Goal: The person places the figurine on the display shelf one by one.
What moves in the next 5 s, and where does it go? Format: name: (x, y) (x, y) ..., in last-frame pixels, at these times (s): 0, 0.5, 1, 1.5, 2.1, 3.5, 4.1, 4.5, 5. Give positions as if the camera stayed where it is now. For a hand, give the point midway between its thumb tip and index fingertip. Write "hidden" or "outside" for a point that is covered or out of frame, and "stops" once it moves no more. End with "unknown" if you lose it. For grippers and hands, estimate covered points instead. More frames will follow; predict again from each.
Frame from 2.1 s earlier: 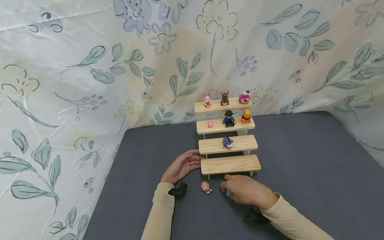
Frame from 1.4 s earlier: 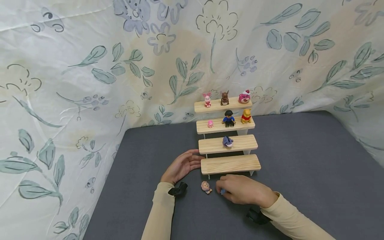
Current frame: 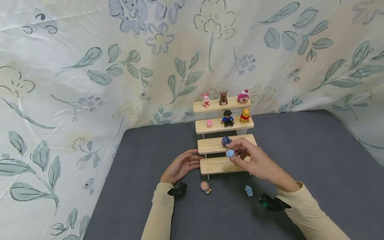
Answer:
small light blue figurine: (230, 153) (236, 145) (242, 140) stops
small light blue figurine: (249, 191) (249, 191) (249, 191) (249, 191) (249, 191) (249, 191) (249, 191) (249, 191) (238, 191)
right hand: (232, 154) (236, 145) (242, 140) (243, 141) (244, 140) (238, 162) (238, 187) (243, 189) (237, 196)

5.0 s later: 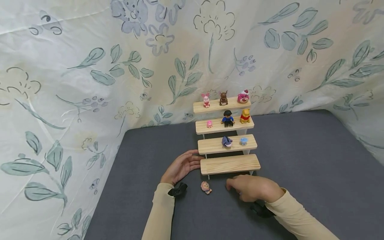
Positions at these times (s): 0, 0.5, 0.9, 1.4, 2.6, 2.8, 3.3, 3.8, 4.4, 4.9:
small light blue figurine: (238, 192) (228, 192) (224, 179) (225, 162) (222, 132) (224, 130) (216, 124) (211, 124) (208, 132) (206, 140)
right hand: (237, 195) (225, 191) (223, 180) (225, 164) (222, 133) (221, 132) (215, 126) (211, 126) (208, 134) (205, 143)

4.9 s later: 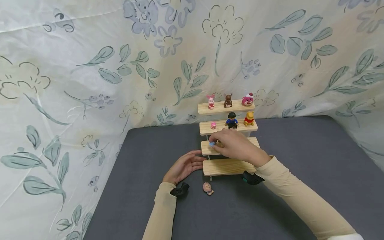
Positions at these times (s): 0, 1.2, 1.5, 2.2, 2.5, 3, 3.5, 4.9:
right hand: (212, 147) (212, 146) (212, 144) (205, 157) (203, 171) (207, 188) (210, 193) (211, 199)

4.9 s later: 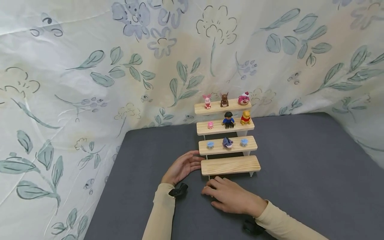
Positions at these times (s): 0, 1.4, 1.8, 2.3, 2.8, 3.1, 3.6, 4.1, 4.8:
peach-colored doll figurine: hidden (213, 200) (212, 199) (213, 194) (220, 175) (232, 151) (235, 138) (239, 140) (227, 158)
right hand: (208, 201) (211, 205) (210, 203) (211, 198) (218, 176) (231, 150) (236, 135) (237, 141) (225, 160)

